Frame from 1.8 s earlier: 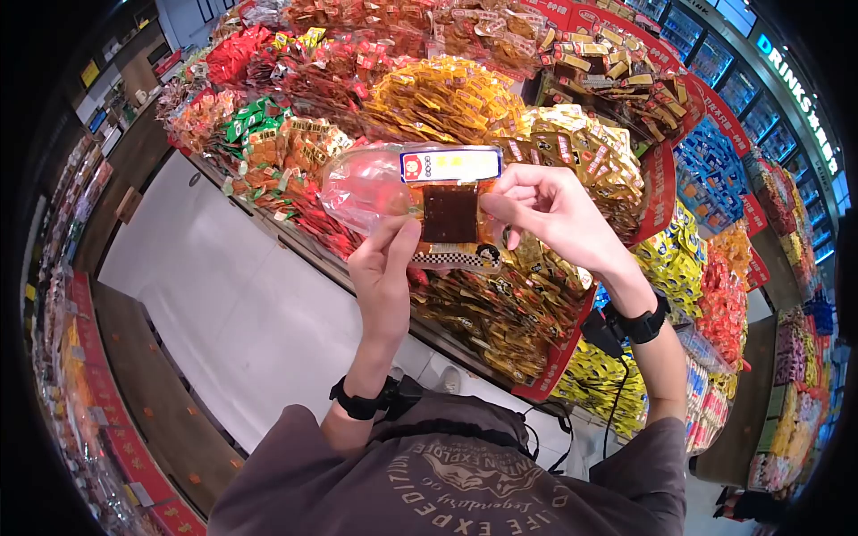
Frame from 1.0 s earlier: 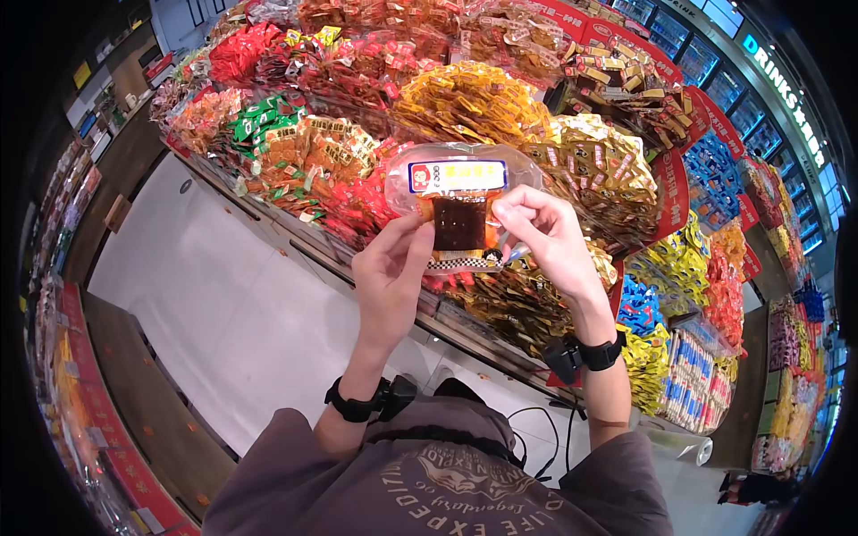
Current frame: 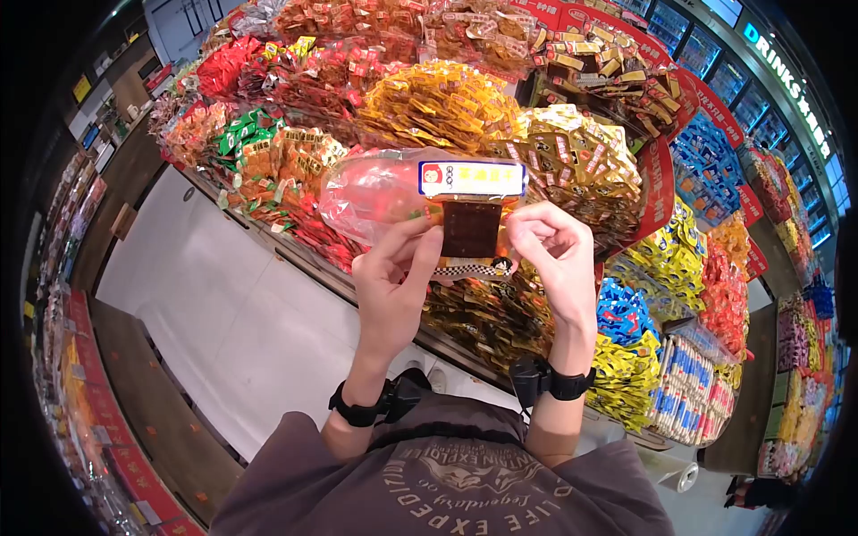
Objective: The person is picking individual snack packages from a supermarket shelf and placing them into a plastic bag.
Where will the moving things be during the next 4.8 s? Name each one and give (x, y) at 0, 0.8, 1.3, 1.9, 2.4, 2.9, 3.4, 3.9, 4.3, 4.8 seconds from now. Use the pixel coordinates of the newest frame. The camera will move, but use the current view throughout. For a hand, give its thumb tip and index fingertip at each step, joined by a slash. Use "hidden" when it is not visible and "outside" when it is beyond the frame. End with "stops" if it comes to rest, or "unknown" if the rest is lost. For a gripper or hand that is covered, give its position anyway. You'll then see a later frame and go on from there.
clear plastic bag: (375, 196) (406, 193) (413, 190) (411, 186) stops
dark tofu packet with blue-edged label: (471, 221) (521, 191) (525, 218) (516, 223) (508, 224) stops
left hand: (434, 232)/(439, 214) (498, 251)/(503, 215) (498, 238)/(484, 208) (495, 232)/(486, 207) (477, 227)/(473, 207) (484, 236)/(477, 212) (483, 239)/(475, 215) (483, 237)/(476, 212) (486, 235)/(480, 212) (476, 225)/(478, 211)
right hand: (510, 225)/(503, 219) (505, 227)/(510, 231) (533, 225)/(540, 209) (534, 224)/(535, 201) (531, 220)/(532, 204) (526, 229)/(530, 209) (526, 224)/(535, 197) (527, 230)/(532, 211) stops

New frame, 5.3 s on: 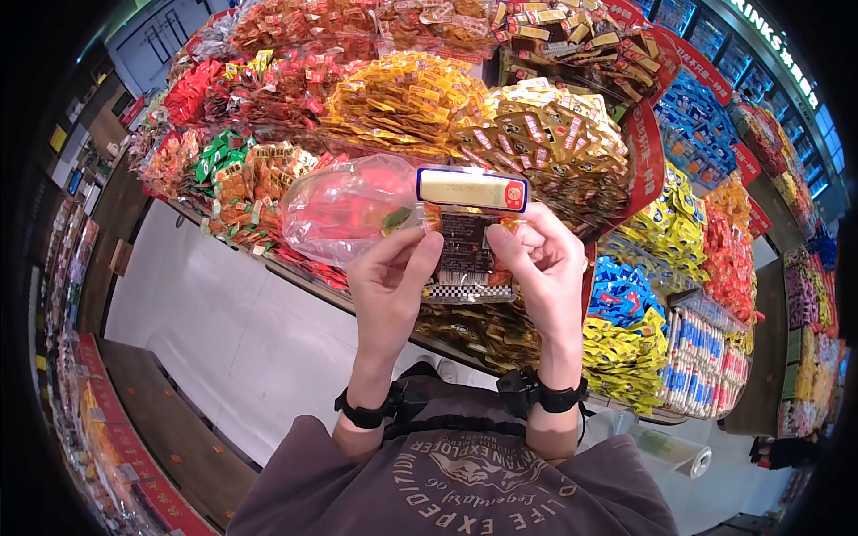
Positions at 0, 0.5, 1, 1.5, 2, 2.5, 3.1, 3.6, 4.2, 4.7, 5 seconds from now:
dark tofu packet with blue-edged label: (468, 234) (464, 238) (453, 206) (468, 223) (469, 232) (478, 236) (479, 225) (477, 223) (468, 231) stops
left hand: (432, 239)/(436, 223) (440, 249)/(435, 228) (445, 252)/(428, 223) (430, 249)/(400, 216) (444, 254)/(401, 212) (453, 252)/(412, 204) (459, 245)/(418, 200) (451, 243)/(412, 196) (441, 253)/(404, 205) (448, 254)/(408, 209) (452, 256)/(407, 204)
right hand: (491, 229)/(492, 206) (486, 237)/(489, 212) (462, 251)/(479, 214) (487, 236)/(490, 224) (494, 242)/(503, 220) (507, 241)/(527, 193) (506, 233)/(523, 200) (502, 233)/(518, 202) (493, 238)/(511, 194) (496, 242)/(508, 216) (495, 239)/(512, 203)

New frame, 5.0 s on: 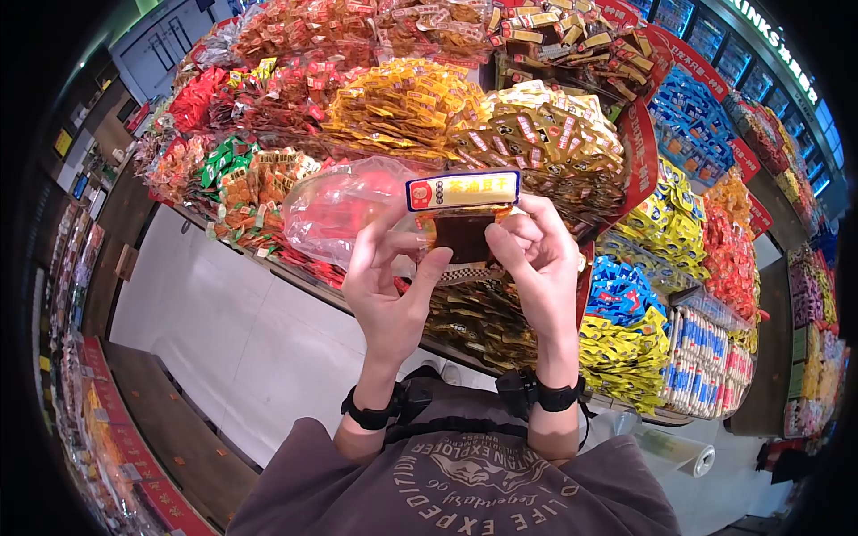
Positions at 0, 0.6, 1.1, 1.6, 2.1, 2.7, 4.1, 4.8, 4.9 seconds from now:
clear plastic bag: (349, 208) (348, 207) (349, 207) (348, 208) (355, 216) (340, 226) (350, 227) (366, 226) (367, 226)
dark tofu packet with blue-edged label: (463, 226) (459, 232) (457, 232) (456, 236) (462, 217) (328, 211) (360, 223) (376, 218) (376, 218)
left hand: (442, 250)/(399, 201) (429, 247)/(403, 208) (424, 247)/(408, 225) (428, 249)/(409, 224) (319, 244)/(313, 231) (297, 200)/(300, 201) (285, 217)/(291, 212) (289, 229)/(282, 222) (289, 230)/(284, 222)
right hand: (484, 233)/(500, 198) (483, 237)/(496, 213) (477, 242)/(488, 221) (476, 242)/(486, 215) (459, 218)/(468, 193) (342, 214)/(345, 198) (387, 75)/(398, 72) (463, 30)/(467, 28) (468, 24)/(469, 23)

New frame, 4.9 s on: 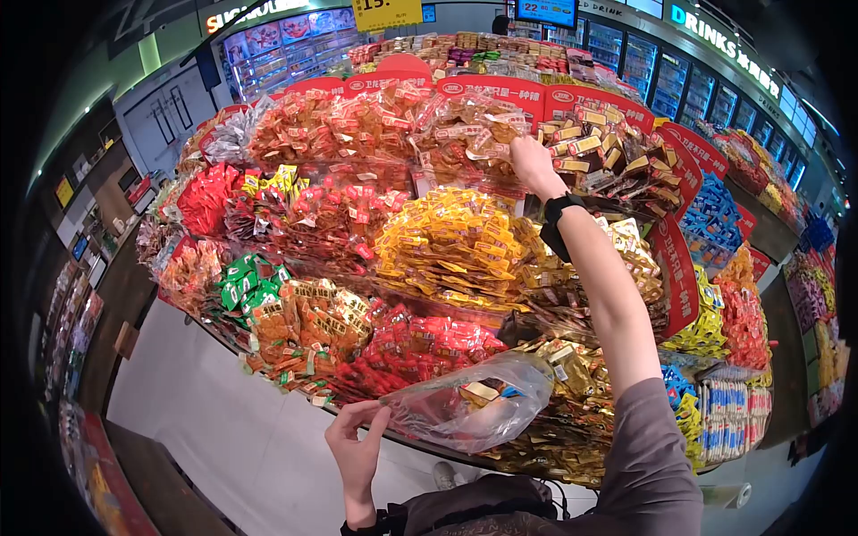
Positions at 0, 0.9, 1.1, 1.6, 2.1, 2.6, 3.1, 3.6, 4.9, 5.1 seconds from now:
clear plastic bag: (472, 402) (455, 405) (459, 421) (476, 433) (433, 408) (472, 410) (488, 421) (491, 425) (512, 429) (510, 428)
clear red-trimmed packet of triangle tofu: (507, 142) (454, 247) (416, 371) (424, 396) (508, 399) (565, 403) (577, 414) (582, 415) (578, 389) (593, 381)
left hand: (386, 410)/(377, 402) (378, 397)/(364, 377) (386, 408)/(382, 379) (430, 400)/(417, 400) (493, 410)/(484, 399) (542, 424)/(532, 413) (554, 429)/(544, 415) (559, 429)/(552, 415) (575, 431)/(566, 402) (583, 432)/(584, 410)
right hand: (518, 152)/(517, 151) (478, 195)/(481, 185) (439, 324)/(441, 308) (467, 392)/(460, 356) (532, 414)/(539, 388) (587, 407)/(583, 397) (603, 396)/(591, 389) (609, 394)/(601, 375) (574, 428)/(587, 386) (593, 399)/(595, 372)

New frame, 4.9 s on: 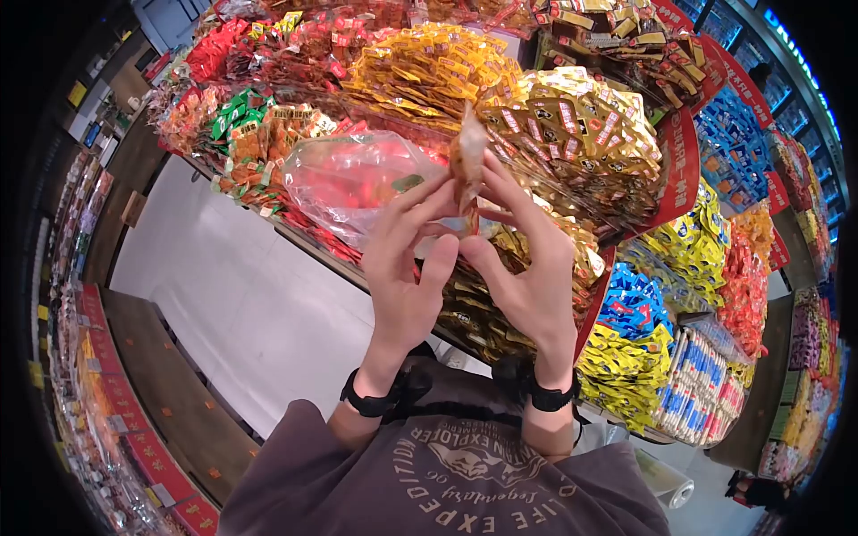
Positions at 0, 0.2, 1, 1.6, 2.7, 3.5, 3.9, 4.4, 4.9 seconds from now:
clear plastic bag: (357, 184) (357, 185) (348, 179) (351, 180) (364, 181) (365, 185) (340, 180) (375, 204) (391, 196)
clear red-trimmed packet of triangle tofu: (468, 167) (498, 170) (483, 190) (479, 201) (503, 205) (460, 233) (449, 223) (337, 159) hidden
left hand: (449, 225)/(449, 183) (467, 238)/(476, 205) (462, 236)/(429, 190) (470, 234)/(433, 183) (426, 258)/(408, 189) (436, 249)/(427, 220) (389, 237)/(376, 209) (310, 171)/(312, 167) (298, 159)/(312, 159)
right hand: (461, 232)/(487, 173) (497, 201)/(512, 172) (508, 215)/(523, 165) (509, 214)/(530, 166) (537, 209)/(521, 171) (478, 246)/(472, 207) (460, 241)/(474, 198) (355, 171)/(365, 141) (419, 183)/(411, 172)

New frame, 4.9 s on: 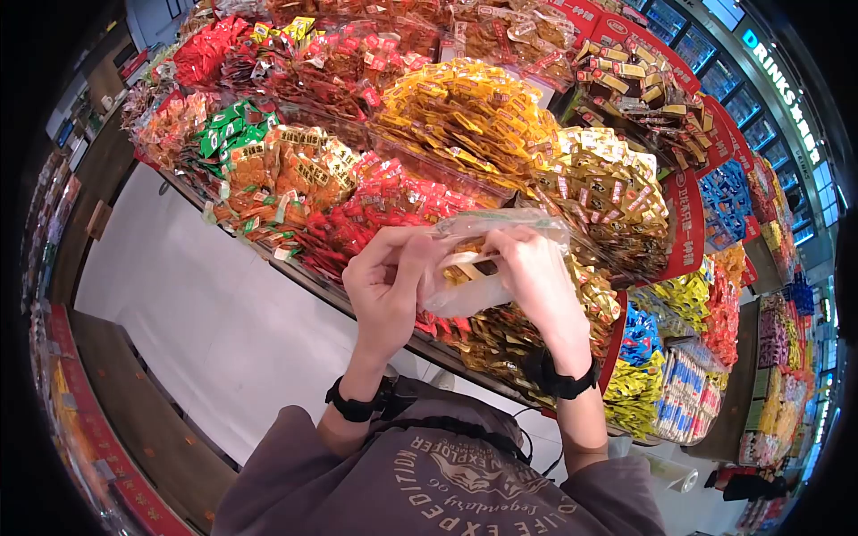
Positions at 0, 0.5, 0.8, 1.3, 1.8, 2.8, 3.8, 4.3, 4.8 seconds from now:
clear plastic bag: (476, 265) (504, 232) (532, 218) (530, 237) (537, 218) stops
yellow snack packet: hidden hidden hidden hidden hidden (633, 96) (589, 334) (617, 339) (605, 334)
left hand: (420, 237)/(432, 236) (416, 148)/(433, 157) (466, 131)/(477, 134) (470, 201)/(457, 164) (412, 270)/(420, 257) (427, 273)/(435, 264) (564, 354)/(558, 355) (590, 359)/(583, 362) (595, 358)/(587, 351)
right hand: (506, 255)/(499, 243) (550, 242)/(562, 241) (620, 230)/(619, 201) (605, 200)/(602, 193) (547, 100)/(550, 97) (697, 94)/(681, 94) (624, 300)/(617, 287) (651, 310)/(642, 291) (642, 313)/(646, 284)

